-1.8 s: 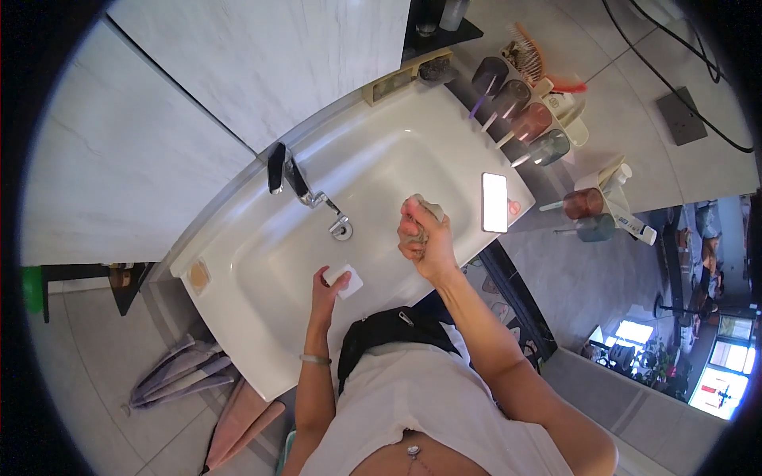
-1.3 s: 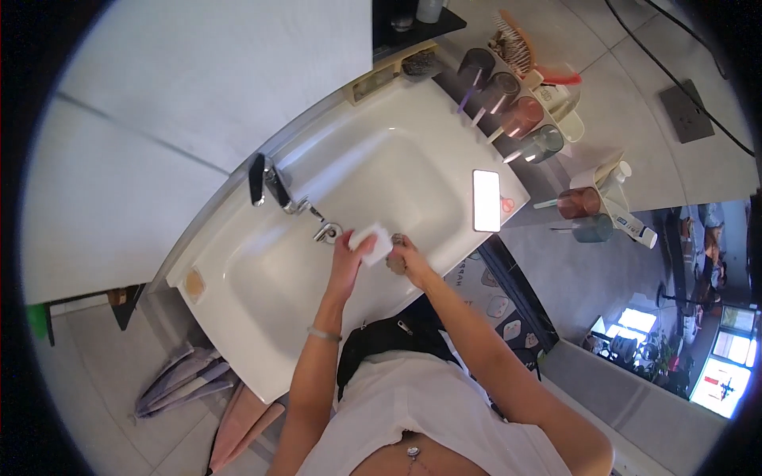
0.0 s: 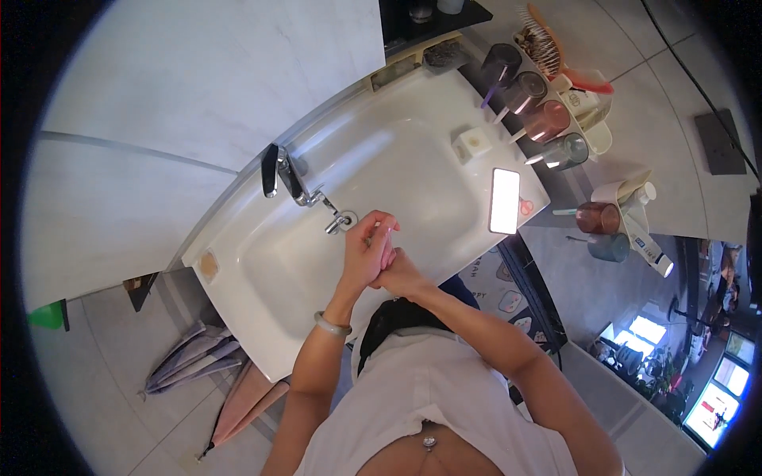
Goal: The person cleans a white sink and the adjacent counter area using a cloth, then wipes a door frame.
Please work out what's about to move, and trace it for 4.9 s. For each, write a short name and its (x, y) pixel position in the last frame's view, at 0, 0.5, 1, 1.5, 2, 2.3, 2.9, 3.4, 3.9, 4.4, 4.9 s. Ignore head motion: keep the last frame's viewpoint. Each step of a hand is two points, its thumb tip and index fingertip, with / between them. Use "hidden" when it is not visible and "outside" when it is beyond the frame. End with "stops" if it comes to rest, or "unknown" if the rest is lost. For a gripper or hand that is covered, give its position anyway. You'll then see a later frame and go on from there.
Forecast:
gray-beige cleaning cloth: (386, 264) (376, 250) (348, 312) (379, 255) (373, 236) (368, 240) (387, 246) (410, 252) (415, 236) (503, 272) (514, 278)
left hand: (390, 220)/(396, 231) (352, 212)/(362, 225) (385, 239)/(393, 256) (353, 208)/(369, 218) (371, 227)/(367, 222) (365, 237)/(364, 239) (377, 245)/(375, 241) (389, 236)/(381, 240) (395, 221)/(394, 223) (496, 261)/(493, 245) (509, 224)/(482, 190)
right hand: (365, 284)/(371, 276) (374, 257)/(378, 248) (369, 338)/(370, 312) (361, 265)/(371, 263) (374, 244)/(377, 226) (389, 237)/(377, 248) (389, 250)/(391, 236) (437, 236)/(438, 237) (449, 260)/(451, 243) (522, 267)/(507, 257) (539, 278)/(525, 266)

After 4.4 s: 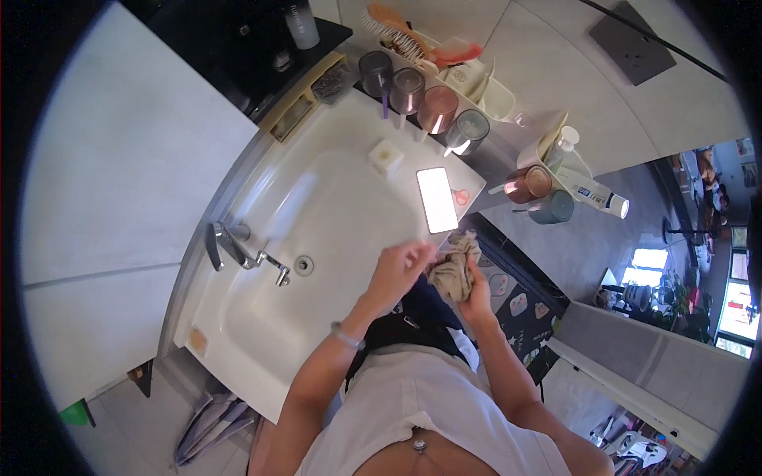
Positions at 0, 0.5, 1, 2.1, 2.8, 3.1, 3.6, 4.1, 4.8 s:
gray-beige cleaning cloth: (454, 269) (468, 271) (471, 206) (508, 151) (497, 141) (478, 172) (487, 143) (491, 140) (522, 133)
smartphone: (437, 200) (431, 198) (311, 228) (270, 192) stops
left hand: (435, 264)/(431, 249) (452, 218)/(415, 195) (304, 211)/(311, 213) (323, 239)/(326, 235) (436, 200)/(439, 187) (488, 178)/(479, 162) (488, 168)/(500, 139) (496, 161)/(501, 127) (506, 165)/(523, 142)
right hand: (471, 258)/(454, 253) (493, 263)/(476, 255) (484, 221)/(481, 207) (490, 154)/(487, 151) (499, 142)/(493, 136) (480, 191)/(472, 181) (492, 243)/(474, 236) (489, 244)/(466, 242) (484, 240)/(461, 240)

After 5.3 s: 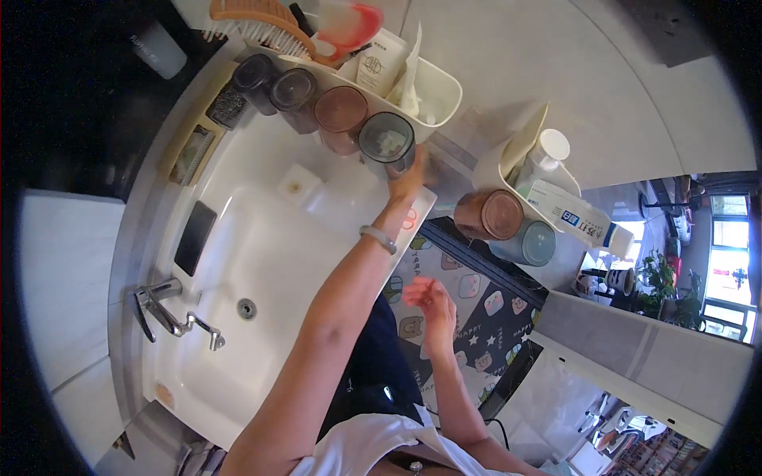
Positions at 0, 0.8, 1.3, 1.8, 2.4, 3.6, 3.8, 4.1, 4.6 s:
gray-beige cleaning cloth: (455, 184) (390, 265) (289, 331) (264, 378) (219, 390) (292, 342) (275, 330) (244, 364) (257, 391)
white square plastic holder: (299, 187) (317, 186) (298, 356) (260, 411) (234, 435) (252, 473) (239, 439) (237, 428) (221, 413)
left hand: (425, 152)/(416, 151) (332, 200)/(302, 180) (331, 345)/(299, 319) (298, 387)/(257, 370) (277, 423)/(229, 390) (320, 451)/(207, 406) (304, 421)/(222, 390) (269, 393)/(219, 390) (276, 407)/(209, 372)
right hand: (445, 283)/(419, 279) (409, 266)/(401, 254) (318, 333)/(308, 316) (275, 391)/(277, 376) (244, 406)/(238, 387) (283, 349)/(276, 314) (276, 338)/(267, 312) (254, 398)/(242, 367) (254, 412)/(235, 376)

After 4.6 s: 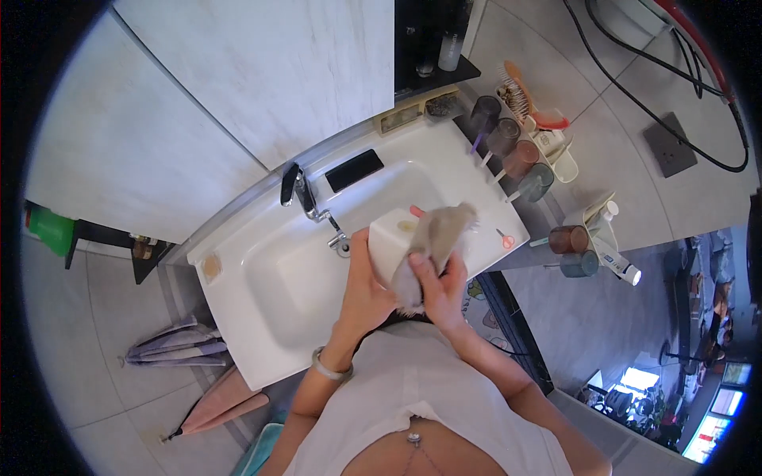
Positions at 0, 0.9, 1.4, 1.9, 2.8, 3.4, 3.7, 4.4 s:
gray-beige cleaning cloth: (432, 243) (419, 244) (422, 246) (415, 236) (425, 244) (437, 246) (462, 237) (628, 309)
white square plastic holder: (394, 244) (385, 243) (384, 247) (379, 262) (379, 240) (368, 232) (376, 237) (347, 222)
left hand: (413, 275)/(380, 226) (369, 242)/(374, 221) (399, 264)/(379, 213) (360, 247)/(373, 225) (366, 243)/(360, 218) (340, 229)/(345, 214) (334, 228)/(362, 215) (316, 229)/(344, 218)
right hand: (413, 259)/(421, 228) (398, 271)/(405, 252) (427, 234)/(418, 215) (413, 233)/(408, 224) (421, 247)/(423, 234) (458, 231)/(447, 214) (476, 254)/(481, 242) (663, 347)/(678, 289)

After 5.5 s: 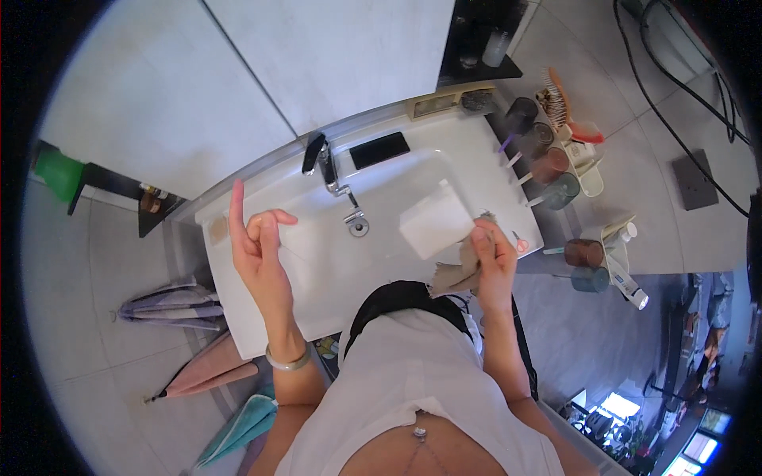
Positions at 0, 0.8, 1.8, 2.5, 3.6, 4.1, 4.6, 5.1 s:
gray-beige cleaning cloth: (461, 268) (471, 265) (468, 268) (463, 273) (458, 276) (459, 277) (439, 256) (440, 219)
white square plastic holder: (436, 221) (450, 220) (445, 223) (440, 228) (432, 233) (435, 232) (388, 233) (401, 242)
left hand: (283, 217)/(259, 184) (274, 257)/(269, 241) (288, 253)/(286, 232) (285, 250)/(283, 238) (283, 249)/(285, 223) (306, 258)/(310, 251) (405, 264)/(371, 212) (404, 268)/(380, 222)
right hand: (474, 233)/(469, 227) (493, 227)/(483, 222) (487, 230)/(479, 226) (483, 234)/(473, 230) (475, 238)/(465, 234) (477, 238)/(468, 233) (460, 244)/(461, 221) (436, 228)/(432, 211)

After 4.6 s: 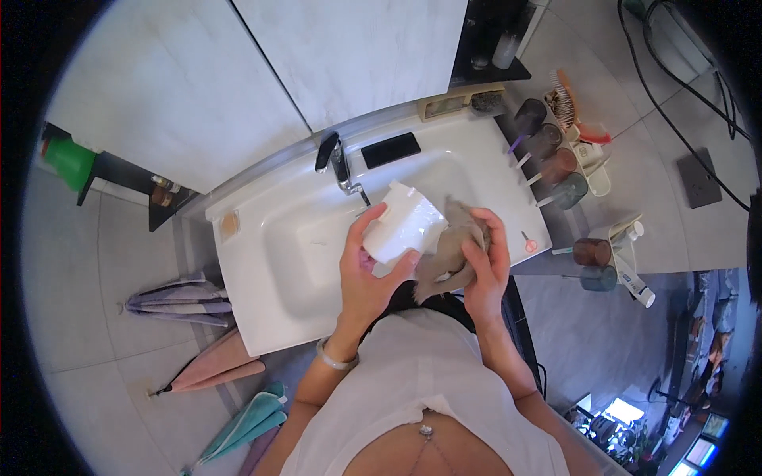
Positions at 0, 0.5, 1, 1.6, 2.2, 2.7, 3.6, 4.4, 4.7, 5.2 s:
gray-beige cleaning cloth: (451, 250) (453, 214) (446, 208) (442, 219) (461, 250) (404, 255) (415, 256) (449, 244) (428, 242) (458, 256)
white square plastic holder: (402, 227) (415, 236) (414, 246) (409, 235) (381, 227) (385, 227) (395, 238) (396, 237) (388, 235) (390, 234)
left hand: (418, 258)/(385, 207) (418, 261)/(394, 216) (395, 238)/(393, 202) (377, 225)/(382, 193) (331, 217)/(391, 197) (350, 229)/(393, 210) (372, 233)/(402, 227) (369, 224)/(398, 215) (379, 231)/(403, 222) (367, 221)/(392, 209)
right hand: (472, 238)/(474, 216) (449, 223)/(446, 205) (419, 256)/(415, 237) (434, 212)/(430, 192) (464, 255)/(467, 234) (405, 278)/(401, 257) (416, 266)/(418, 244) (452, 231)/(453, 217) (409, 256)/(421, 237) (450, 254)/(456, 227)

